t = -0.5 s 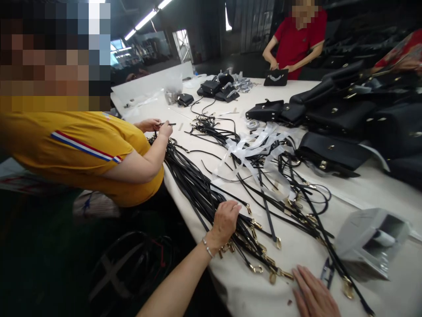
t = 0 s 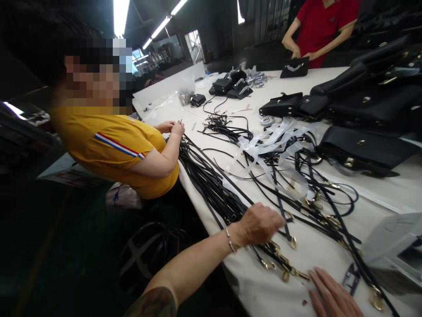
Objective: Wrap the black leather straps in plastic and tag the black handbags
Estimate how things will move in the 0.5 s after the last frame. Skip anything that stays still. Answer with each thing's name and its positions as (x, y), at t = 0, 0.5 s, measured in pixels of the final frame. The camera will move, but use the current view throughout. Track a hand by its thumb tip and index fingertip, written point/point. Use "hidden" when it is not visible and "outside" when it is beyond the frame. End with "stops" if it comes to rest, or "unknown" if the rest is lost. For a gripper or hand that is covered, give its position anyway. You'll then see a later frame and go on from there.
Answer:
left hand: (276, 223)/(277, 224) (288, 261)/(290, 251)

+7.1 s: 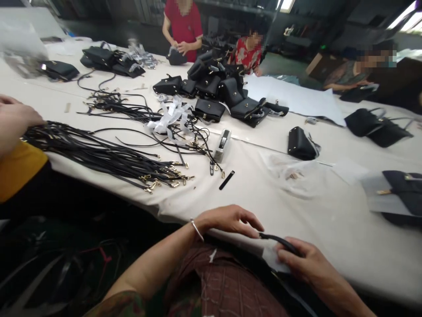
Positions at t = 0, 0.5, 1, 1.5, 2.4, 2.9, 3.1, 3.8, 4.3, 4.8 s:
black leather strap with gold clasps: (285, 244) (302, 262) (272, 258) (252, 249) (218, 283) (229, 298) (229, 295) (232, 310) (231, 292) (239, 286)
translucent plastic sleeve: (273, 257) (290, 297) (258, 287) (205, 260) (188, 259) (206, 299) (215, 296) outside (205, 281) (187, 294)
left hand: (259, 238)/(262, 234) (286, 298)/(273, 276) (264, 278)/(254, 276) (208, 252)/(209, 251) (188, 256)/(198, 254) (206, 305)/(216, 287) (213, 302)/(218, 288) outside/(215, 302) (211, 292)/(210, 277) (207, 278)/(210, 278)
right hand: (276, 252)/(277, 257) (304, 287)/(292, 273) (263, 272)/(258, 262) (255, 256)/(257, 266) (214, 297)/(226, 311) (212, 308)/outside (224, 315)/(233, 313) (243, 315)/outside (237, 308)/outside outside

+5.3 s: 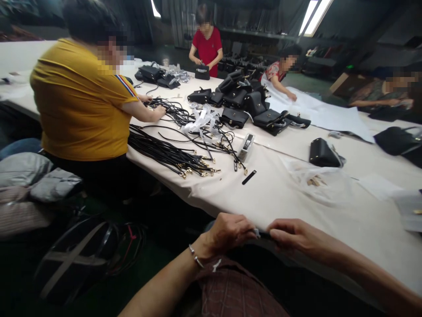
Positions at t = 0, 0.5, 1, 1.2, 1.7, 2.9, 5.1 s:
black leather strap with gold clasps: (264, 232) (269, 241) (272, 229) (278, 227) (286, 243) (274, 234) (245, 226)
translucent plastic sleeve: (254, 233) (245, 250) (261, 234) (265, 230) (265, 257) (269, 234) (178, 254)
left hand: (256, 235)/(255, 234) (260, 242)/(261, 248) (265, 239)/(264, 218) (264, 236)/(266, 218) (270, 244)/(265, 249) (269, 219)/(270, 224) (186, 227)/(185, 230)
right hand: (267, 232)/(272, 246) (274, 239)/(274, 247) (276, 225)/(285, 237) (284, 225)/(291, 236) (290, 242)/(296, 251) (276, 240)/(281, 250) unknown

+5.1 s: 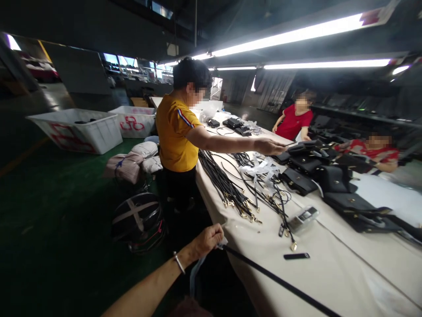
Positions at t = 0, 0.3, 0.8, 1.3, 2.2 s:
black leather strap with gold clasps: (277, 280) (329, 265) (348, 195) (359, 215) (318, 254)
translucent plastic sleeve: (210, 252) (218, 249) (267, 229) (304, 230) (318, 254)
left hand: (225, 235)/(219, 241) (236, 236)/(235, 241) (301, 205)/(298, 211) (386, 199)/(367, 199) (314, 280)/(326, 297)

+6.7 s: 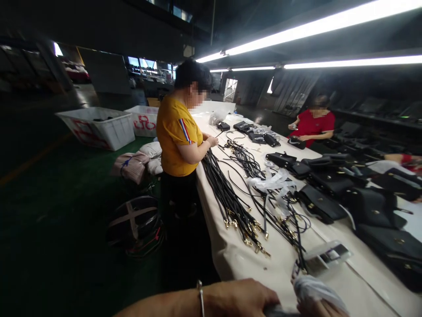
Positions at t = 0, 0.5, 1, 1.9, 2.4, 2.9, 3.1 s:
black leather strap with gold clasps: (316, 291) outside outside outside outside outside outside
translucent plastic sleeve: (316, 291) outside outside outside outside outside outside
left hand: outside/(276, 314) outside outside outside outside outside outside

